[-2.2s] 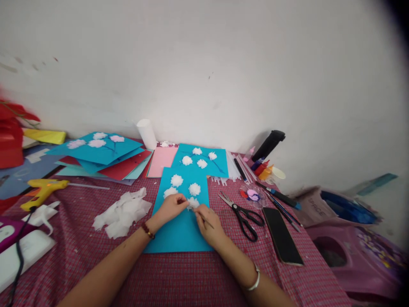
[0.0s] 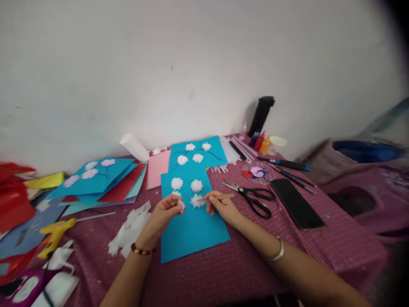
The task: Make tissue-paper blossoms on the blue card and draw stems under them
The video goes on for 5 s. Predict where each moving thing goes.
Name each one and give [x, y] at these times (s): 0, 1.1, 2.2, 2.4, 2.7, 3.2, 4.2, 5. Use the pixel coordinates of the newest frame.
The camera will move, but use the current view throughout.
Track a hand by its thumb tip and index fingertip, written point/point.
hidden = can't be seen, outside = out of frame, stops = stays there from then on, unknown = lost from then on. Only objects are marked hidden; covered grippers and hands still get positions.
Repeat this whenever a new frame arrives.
wooden stick: [217, 198] [215, 198] [213, 198] [217, 196] [213, 204] [205, 220] [214, 199] [218, 197]
white tissue piece: [181, 206] [184, 208] [195, 202] [196, 201] [197, 202] [196, 205] hidden hidden
left hand: [182, 206]/[181, 202] [186, 207]/[181, 210] [192, 205]/[194, 201] [192, 205]/[194, 200] [192, 205]/[194, 200] [187, 206]/[193, 201] [143, 201]/[146, 200] [158, 197]/[155, 198]
right hand: [209, 197]/[205, 201] [205, 199]/[205, 202] [207, 197]/[205, 200] [209, 196]/[207, 199] [205, 204]/[203, 208] [201, 218]/[199, 220] [210, 196]/[208, 201] [211, 196]/[211, 201]

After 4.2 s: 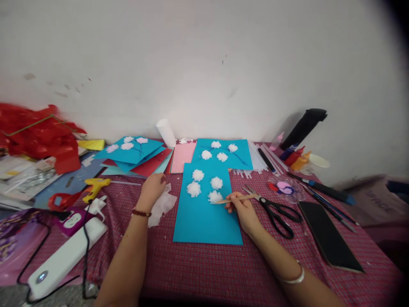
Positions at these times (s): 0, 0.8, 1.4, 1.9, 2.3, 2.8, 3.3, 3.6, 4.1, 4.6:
white tissue piece: hidden [181, 181] [211, 206] [218, 203] [216, 198] hidden hidden hidden hidden hidden
white tissue piece: hidden hidden hidden hidden hidden hidden hidden [182, 183] [204, 206] [207, 205]
left hand: [166, 181]/[168, 181] [181, 181]/[178, 181] [210, 205]/[208, 208] [214, 200]/[213, 202] [213, 193]/[211, 196] [201, 192]/[201, 194] [167, 185]/[161, 188] [183, 183]/[178, 184] [207, 205]/[202, 210] [209, 204]/[204, 209]

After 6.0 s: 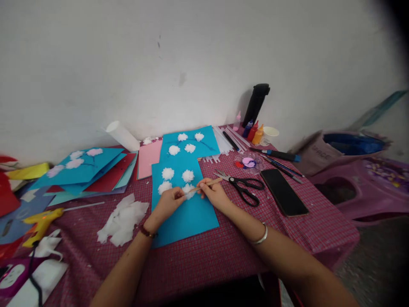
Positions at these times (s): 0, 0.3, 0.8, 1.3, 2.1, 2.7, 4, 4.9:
wooden stick: [206, 185] [210, 184] [208, 185] [208, 188] [201, 197] [209, 185] [206, 189] [211, 185]
white tissue piece: hidden hidden hidden hidden hidden hidden [186, 197] [193, 191]
left hand: [185, 197]/[183, 200] [182, 199]/[181, 204] [183, 200]/[180, 206] [185, 197]/[183, 200] [181, 188]/[178, 193] [127, 193]/[120, 196] [183, 202]/[185, 202] [188, 191]/[189, 196]
right hand: [200, 184]/[199, 187] [202, 183]/[200, 187] [202, 184]/[200, 187] [201, 187]/[200, 191] [196, 197]/[192, 200] [203, 183]/[203, 188] [198, 190]/[197, 195] [205, 184]/[203, 188]

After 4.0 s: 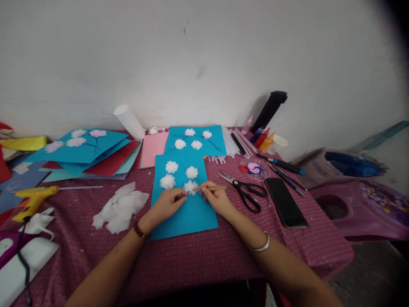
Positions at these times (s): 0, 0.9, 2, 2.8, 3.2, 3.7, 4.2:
white tissue piece: [189, 193] [196, 188] hidden hidden hidden hidden hidden
white tissue piece: hidden hidden [138, 180] [185, 200] [189, 195] [191, 193] [192, 192]
left hand: [185, 197]/[187, 198] [191, 188]/[192, 193] [140, 177]/[134, 178] [187, 196]/[188, 193] [187, 190]/[189, 193] [189, 189]/[191, 191] [190, 188]/[191, 190]
right hand: [202, 188]/[201, 192] [210, 183]/[208, 187] [204, 188]/[203, 192] [204, 186]/[202, 188] [204, 185]/[203, 188] [208, 185]/[206, 189] [202, 193]/[198, 197]

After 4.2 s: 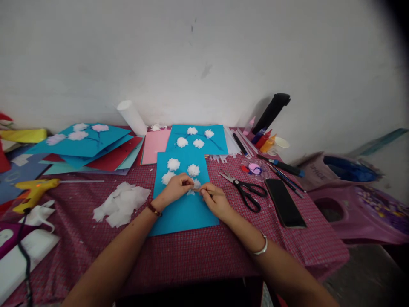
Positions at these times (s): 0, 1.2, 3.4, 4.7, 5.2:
wooden stick: [210, 192] [202, 203] [214, 185] stops
left hand: [191, 186]/[193, 188] [189, 193]/[194, 187] [112, 191]/[111, 191] [136, 200]/[140, 198] [160, 182]/[161, 185]
right hand: [203, 191]/[199, 194] [196, 202]/[194, 204] [208, 183]/[205, 187] [208, 184]/[204, 187] [210, 181]/[207, 185]

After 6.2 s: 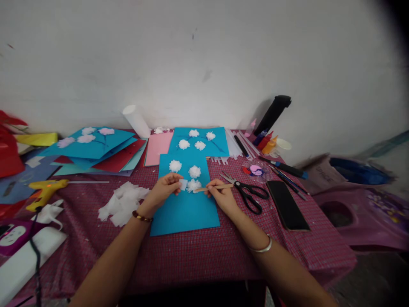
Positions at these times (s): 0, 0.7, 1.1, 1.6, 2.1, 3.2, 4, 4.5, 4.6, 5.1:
wooden stick: [213, 188] [216, 183] [218, 184] [218, 184] [219, 184] [207, 198] [203, 206] [212, 205] [214, 201] [216, 193]
white tissue piece: [183, 184] [194, 195] [192, 195] [189, 190] [193, 193] [192, 189] [196, 189] [196, 189] [196, 189] hidden
left hand: [183, 183]/[182, 181] [189, 198]/[191, 201] [190, 193]/[189, 195] [188, 189]/[186, 189] [191, 190]/[190, 194] [187, 189]/[187, 190] [190, 191]/[191, 192] [190, 190]/[192, 192] [189, 191]/[192, 192] [185, 186]/[187, 181]
right hand: [208, 186]/[209, 188] [213, 181]/[213, 184] [212, 182]/[212, 185] [212, 183]/[211, 185] [214, 182]/[213, 185] [202, 197]/[197, 198] [198, 205]/[196, 205] [203, 200]/[200, 205] [205, 198]/[203, 203] [207, 190]/[206, 194]

